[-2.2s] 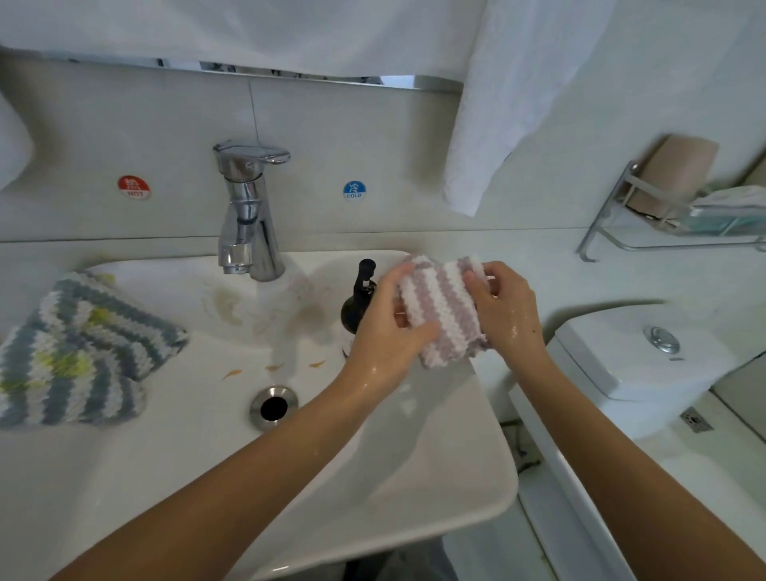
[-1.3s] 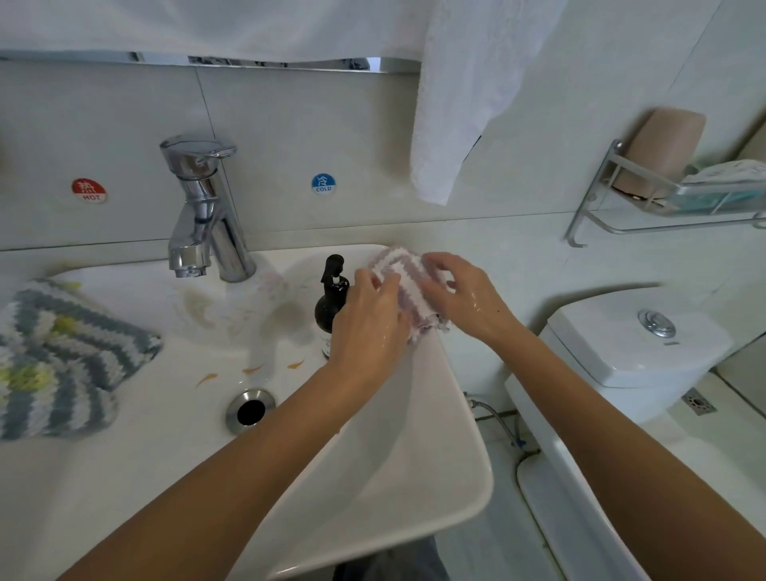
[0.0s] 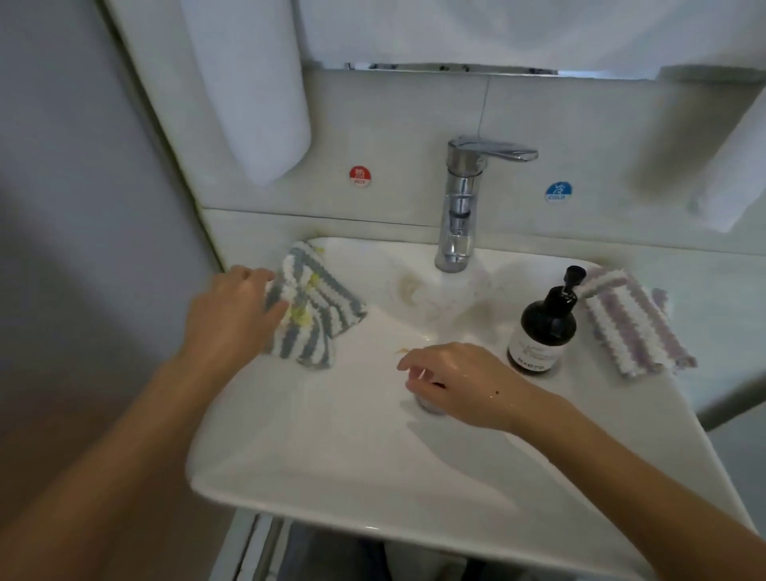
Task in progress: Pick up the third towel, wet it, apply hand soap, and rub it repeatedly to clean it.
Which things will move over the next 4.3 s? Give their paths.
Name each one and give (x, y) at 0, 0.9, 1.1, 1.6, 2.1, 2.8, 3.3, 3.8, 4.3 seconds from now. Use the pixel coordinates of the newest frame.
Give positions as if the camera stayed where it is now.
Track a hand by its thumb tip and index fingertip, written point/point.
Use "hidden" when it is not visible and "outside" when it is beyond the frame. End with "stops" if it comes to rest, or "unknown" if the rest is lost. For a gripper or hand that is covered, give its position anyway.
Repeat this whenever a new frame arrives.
blue and white striped towel: (293, 326) (361, 319) (422, 341) (453, 327) (449, 331) (434, 344) (424, 353) (433, 365) (517, 352)
left hand: (284, 298)/(269, 280) (364, 265)/(370, 266) (417, 294)/(426, 296) (481, 322)/(478, 266) (476, 318)/(474, 266) (465, 334)/(471, 299) (454, 345)/(463, 315) (462, 359)/(474, 328) (549, 336)/(540, 299)
right hand: (405, 372)/(393, 360) (428, 317)/(430, 284) (439, 325)/(437, 295) (479, 299)/(471, 292) (505, 202)/(531, 165) (501, 125)/(504, 129) (496, 118)/(498, 126) (495, 202)/(505, 152) (568, 310)/(568, 266)

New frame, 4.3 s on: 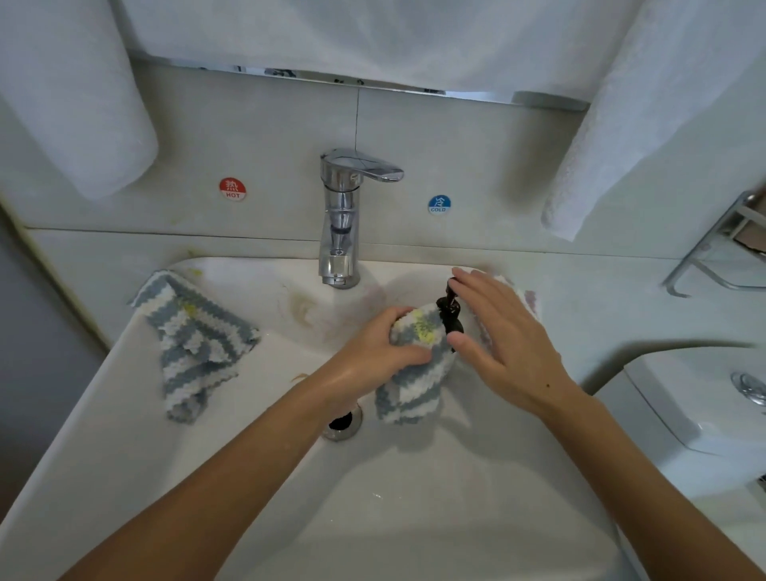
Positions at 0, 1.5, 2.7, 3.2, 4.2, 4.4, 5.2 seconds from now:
blue and white striped towel: (414, 364) (429, 357) (336, 321) (340, 338) (322, 336) (321, 332) (349, 348)
left hand: (435, 350)/(427, 312) (453, 344)/(437, 305) (332, 330)/(320, 276) (333, 339)/(324, 324) (294, 340)/(284, 331) (276, 338)/(264, 332) (355, 342)/(348, 326)
right hand: (448, 325)/(449, 278) (439, 339)/(443, 290) (354, 326)/(352, 315) (367, 337)/(371, 326) (392, 290)/(406, 305) (407, 286)/(421, 298) (353, 326)/(362, 329)

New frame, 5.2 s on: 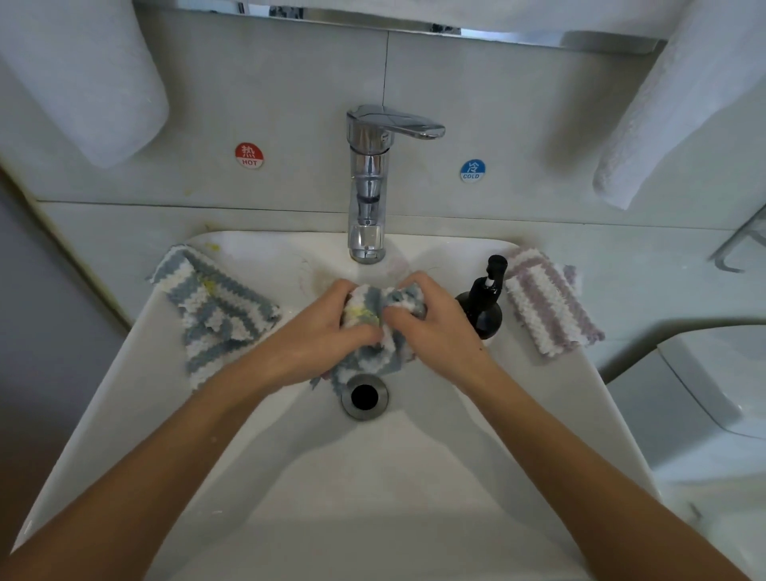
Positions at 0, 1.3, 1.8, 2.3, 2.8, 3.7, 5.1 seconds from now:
blue and white striped towel: (378, 326) (389, 311) (398, 309) (402, 304) (395, 307) (366, 310) (361, 304)
left hand: (385, 320)/(376, 303) (371, 271)/(387, 306) (378, 274)/(398, 312) (378, 274)/(399, 313) (374, 268)/(394, 303) (371, 284)/(358, 289) (357, 285)/(355, 294)
right hand: (382, 303)/(393, 306) (390, 283)/(390, 309) (398, 278)/(399, 299) (390, 272)/(391, 296) (390, 282)/(389, 311) (377, 304)/(392, 299) (366, 311)/(376, 300)

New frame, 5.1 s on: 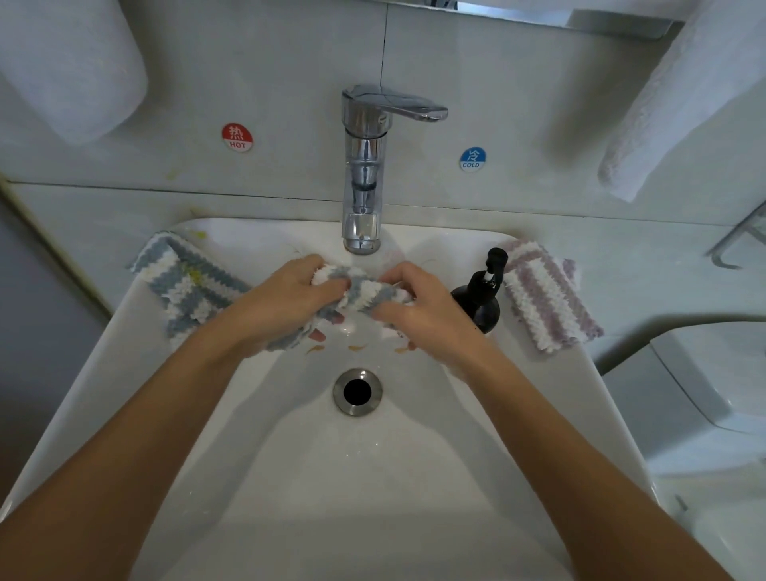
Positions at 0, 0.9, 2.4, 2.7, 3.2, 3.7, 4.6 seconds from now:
blue and white striped towel: (356, 297) (397, 299) (381, 299) (386, 299) (371, 298) (383, 296) (365, 300)
left hand: (351, 277)/(349, 286) (375, 278)/(393, 312) (368, 268)/(393, 302) (372, 276)/(394, 310) (354, 256)/(373, 296) (362, 270)/(387, 304) (371, 272)/(349, 284)
right hand: (360, 304)/(371, 293) (384, 273)/(394, 296) (383, 277)/(389, 304) (386, 286)/(398, 305) (378, 292)/(383, 321) (380, 279)/(377, 301) (367, 296)/(373, 312)

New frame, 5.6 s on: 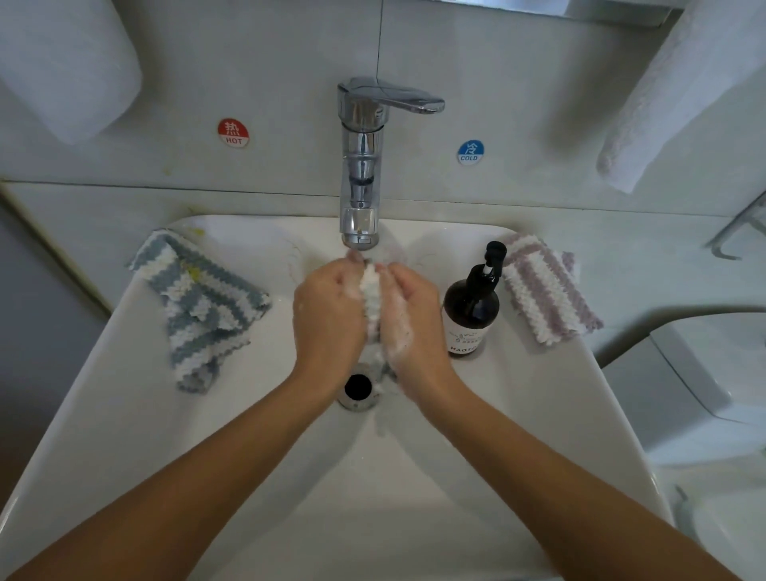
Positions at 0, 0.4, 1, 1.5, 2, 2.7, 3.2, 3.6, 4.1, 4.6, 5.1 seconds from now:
blue and white striped towel: (371, 305) (379, 298) (382, 298) (389, 297) (373, 304) (354, 300) (371, 285) (368, 290) (380, 288) (360, 285) (366, 295)
left hand: (351, 245)/(371, 291) (358, 258)/(378, 297) (364, 262)/(387, 298) (370, 276)/(396, 301) (358, 262)/(379, 293) (322, 224)/(318, 281) (366, 283)/(366, 272) (338, 278)/(327, 283) (369, 303)/(339, 317) (345, 300)/(357, 280) (346, 243)/(359, 287)
right hand: (378, 265)/(368, 299) (376, 286)/(384, 303) (371, 280)/(377, 297) (384, 266)/(385, 283) (371, 276)/(372, 294) (348, 273)/(363, 293) (379, 301)/(388, 284) (379, 307)/(390, 305) (376, 293)/(393, 291) (390, 279)/(383, 274) (374, 286)/(368, 306)

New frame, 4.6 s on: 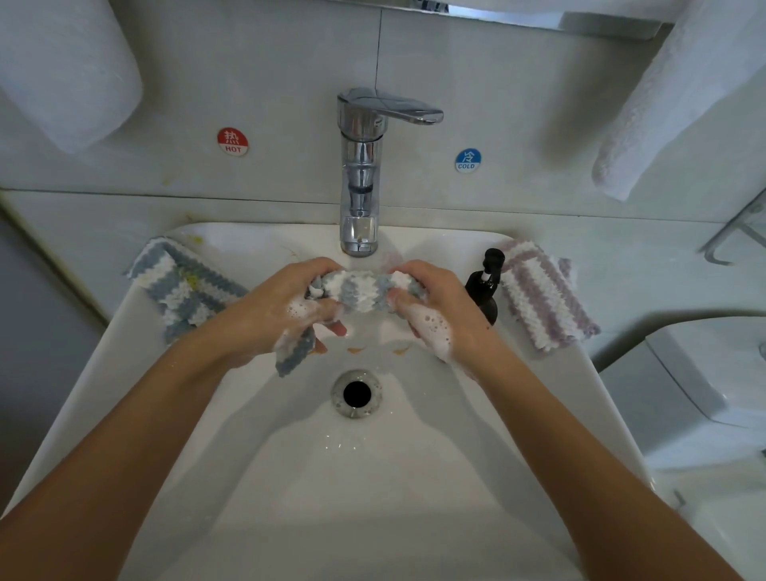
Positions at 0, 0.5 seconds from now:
left hand: (344, 307)/(357, 288) (346, 251)/(358, 295)
right hand: (390, 286)/(382, 282) (374, 293)/(367, 313)

